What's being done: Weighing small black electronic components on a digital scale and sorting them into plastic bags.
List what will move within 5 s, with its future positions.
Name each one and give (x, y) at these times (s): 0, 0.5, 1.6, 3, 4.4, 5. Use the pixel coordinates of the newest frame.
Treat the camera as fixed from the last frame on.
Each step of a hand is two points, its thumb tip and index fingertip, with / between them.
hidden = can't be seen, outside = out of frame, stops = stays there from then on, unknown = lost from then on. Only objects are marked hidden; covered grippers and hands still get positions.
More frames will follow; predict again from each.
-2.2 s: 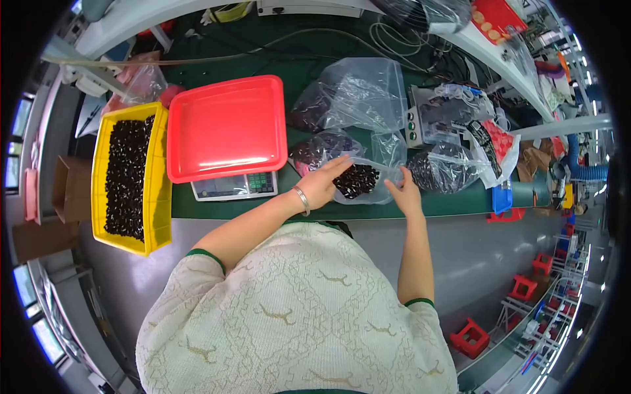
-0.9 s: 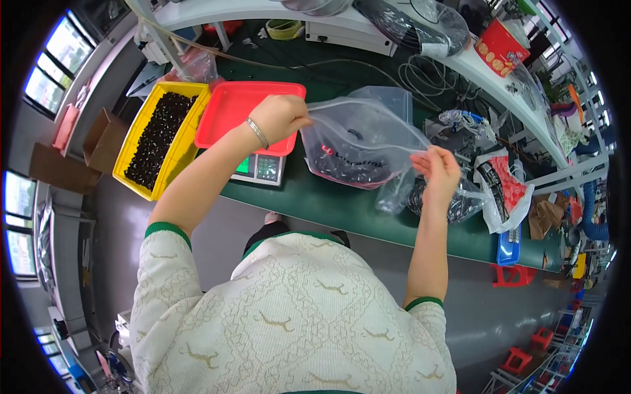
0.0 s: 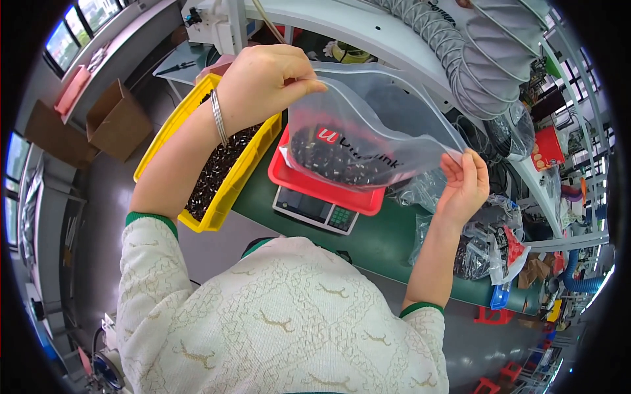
clear zip bag with red logo holding black components: (363, 133) (351, 138) (350, 139) (350, 139) (462, 246) (421, 240)
left hand: (319, 89)/(304, 83) (309, 106)/(311, 85) (234, 142)/(213, 106) (256, 138)/(242, 98) (434, 193)/(438, 193) (398, 201)/(399, 197)
right hand: (468, 157)/(467, 149) (442, 148)/(442, 137) (444, 227)/(449, 217) (424, 211)/(432, 201) (487, 274)/(485, 265) (444, 260)/(444, 256)

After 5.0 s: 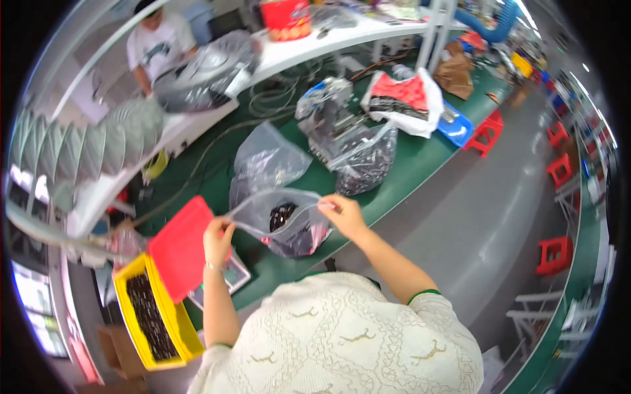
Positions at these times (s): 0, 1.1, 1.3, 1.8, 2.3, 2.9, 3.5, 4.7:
left hand: (232, 226)/(230, 223) (179, 245)/(174, 242) (150, 305)/(151, 306) (172, 224)/(173, 223) (169, 229)/(174, 230) (148, 324)/(154, 328) (138, 300)/(141, 309) (130, 321)/(135, 322)
right hand: (321, 207)/(322, 202) (357, 189)/(353, 183) (347, 175)/(343, 171) (301, 189)/(300, 185) (326, 197)/(324, 193) (327, 189)/(326, 185) (333, 188)/(332, 185) (330, 177)/(327, 173)

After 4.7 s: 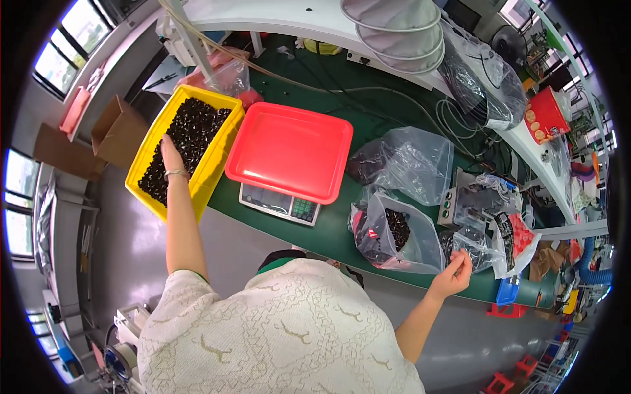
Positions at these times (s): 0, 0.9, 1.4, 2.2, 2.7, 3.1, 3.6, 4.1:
left hand: (165, 136)/(168, 138) (419, 366)/(417, 367) (390, 317)/(389, 313) (467, 370)/(466, 366) (480, 342)/(478, 340) (494, 335)/(493, 332) (520, 347)/(519, 344) (527, 333)/(527, 332)
right hand: (461, 256)/(462, 250) (418, 387)/(416, 385) outside outside outside (478, 388)/(475, 387) outside (518, 373)/(516, 374)

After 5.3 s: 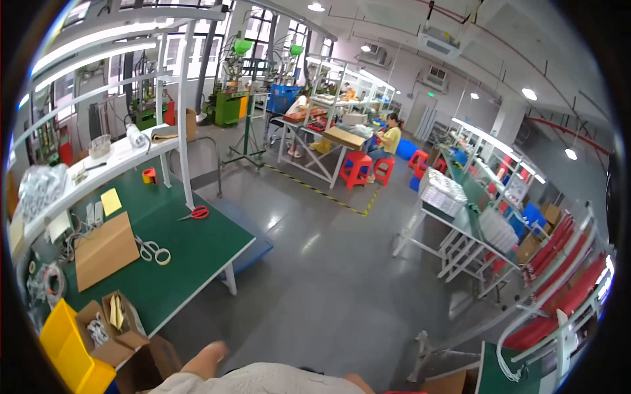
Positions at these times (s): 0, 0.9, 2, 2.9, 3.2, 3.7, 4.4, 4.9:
left hand: (223, 351)/(220, 350) (241, 241)/(235, 239) (254, 203)/(252, 207) (256, 171)/(255, 174) (248, 173)/(247, 177) (257, 171)/(256, 174) stops
right hand: (326, 374)/(325, 374) (333, 215)/(332, 216) (308, 165)/(308, 168) (301, 167)/(302, 170) stops

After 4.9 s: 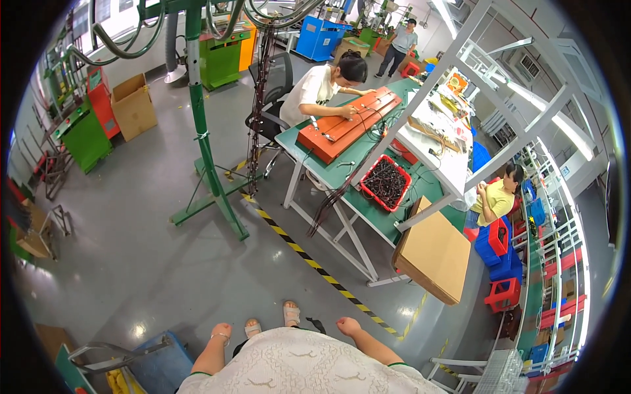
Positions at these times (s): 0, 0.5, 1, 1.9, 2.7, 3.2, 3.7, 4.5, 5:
left hand: (231, 327)/(229, 327) (228, 331)/(227, 331) (222, 334)/(220, 335) (214, 338)/(213, 338) (214, 347)/(213, 347) outside outside outside outside
right hand: (337, 324)/(337, 323) (335, 325)/(335, 325) (327, 328)/(327, 327) (323, 329)/(321, 327) (318, 322)/(318, 321) (323, 279)/(321, 277) (274, 354)/(276, 350) outside unknown

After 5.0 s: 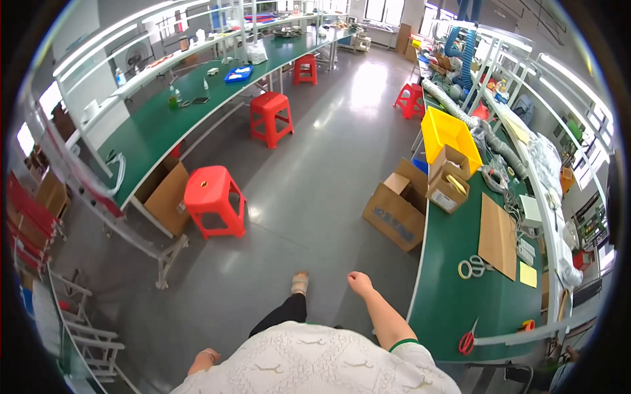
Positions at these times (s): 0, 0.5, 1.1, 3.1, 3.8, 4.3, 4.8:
left hand: (217, 352)/(215, 351) (277, 176)/(274, 178) (276, 169)/(272, 173) (355, 68)/(353, 70) (367, 53)/(366, 55) (371, 58)/(370, 59) (379, 53)/(378, 54)
right hand: (348, 279)/(348, 280) (378, 268)/(377, 271) (366, 119)/(366, 123) (394, 83)/(394, 86) (401, 74)/(401, 76) (404, 62)/(404, 63) (413, 51)/(413, 52)

